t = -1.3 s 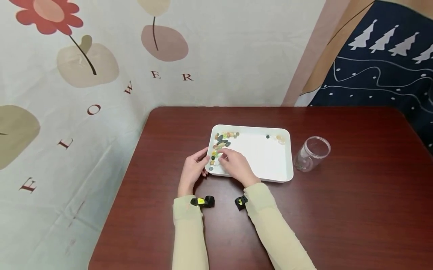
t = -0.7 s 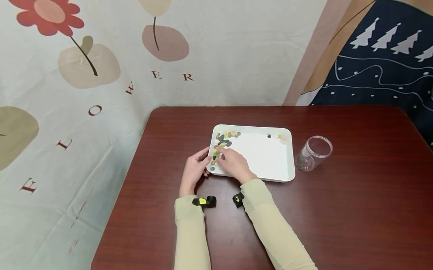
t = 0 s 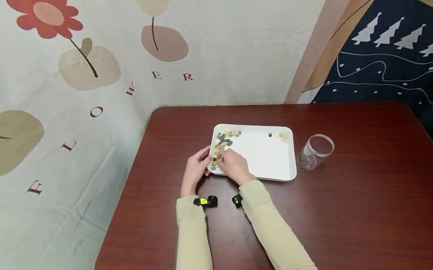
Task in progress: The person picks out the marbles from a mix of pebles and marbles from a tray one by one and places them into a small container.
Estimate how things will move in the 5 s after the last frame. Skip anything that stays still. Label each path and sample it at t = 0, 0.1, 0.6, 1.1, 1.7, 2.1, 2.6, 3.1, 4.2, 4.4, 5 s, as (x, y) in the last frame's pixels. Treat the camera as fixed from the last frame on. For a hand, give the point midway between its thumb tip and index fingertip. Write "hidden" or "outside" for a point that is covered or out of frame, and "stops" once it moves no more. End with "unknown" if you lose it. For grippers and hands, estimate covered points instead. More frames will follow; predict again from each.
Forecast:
green glass marble: hidden hidden (219, 157) (222, 154) (230, 154) (240, 150) (245, 149) (262, 141) (271, 141) (271, 142) (287, 139)
right hand: (212, 161) (212, 161) (213, 158) (215, 154) (223, 154) (232, 151) (237, 150) (255, 142) (264, 141) (264, 142) (279, 138)

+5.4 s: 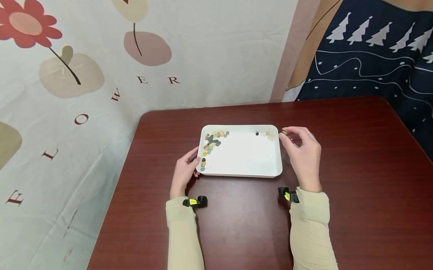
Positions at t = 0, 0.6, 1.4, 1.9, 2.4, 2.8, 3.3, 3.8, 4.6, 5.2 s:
green glass marble: (283, 133) (302, 131) (304, 133) hidden hidden hidden hidden hidden hidden hidden
right hand: (277, 131) (295, 129) (298, 133) (294, 136) (293, 136) (294, 136) (295, 134) (295, 133) (302, 129) (301, 127)

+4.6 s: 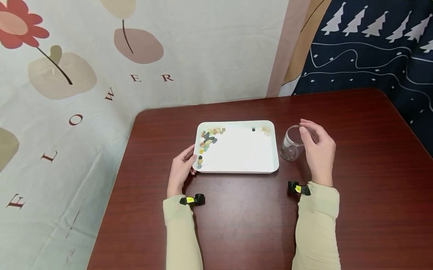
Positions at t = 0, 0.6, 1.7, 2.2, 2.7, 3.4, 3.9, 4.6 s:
right hand: (297, 124) (296, 123) (247, 134) (228, 137) (219, 134) (210, 136) (201, 138) (198, 147)

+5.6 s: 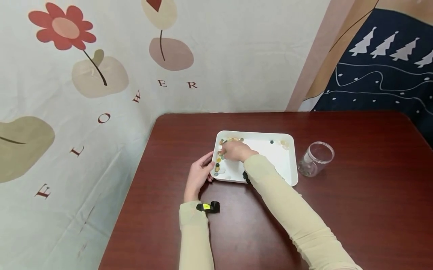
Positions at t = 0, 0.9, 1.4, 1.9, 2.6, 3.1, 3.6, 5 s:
yellow-green glass marble: hidden hidden (228, 151) (233, 151) (247, 157) (260, 156) (271, 154) (315, 144)
right hand: (217, 155) (220, 158) (221, 152) (225, 153) (239, 158) (251, 157) (262, 155) (307, 144)

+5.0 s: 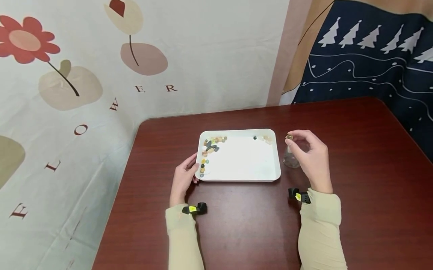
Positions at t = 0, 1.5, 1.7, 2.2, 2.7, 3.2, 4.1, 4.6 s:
yellow-green glass marble: (290, 137) (301, 138) (300, 138) hidden hidden hidden hidden hidden
right hand: (283, 137) (294, 138) (294, 138) (295, 138) (294, 137) (294, 136) (295, 135) (296, 133)

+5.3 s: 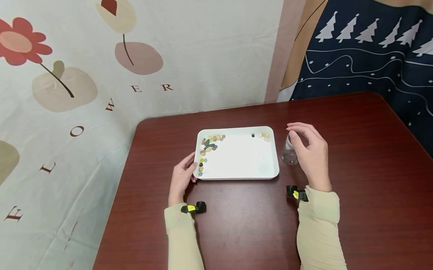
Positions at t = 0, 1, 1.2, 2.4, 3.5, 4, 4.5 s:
right hand: (283, 130) (233, 145) (225, 148) (213, 137) (216, 139) (220, 142) (224, 143)

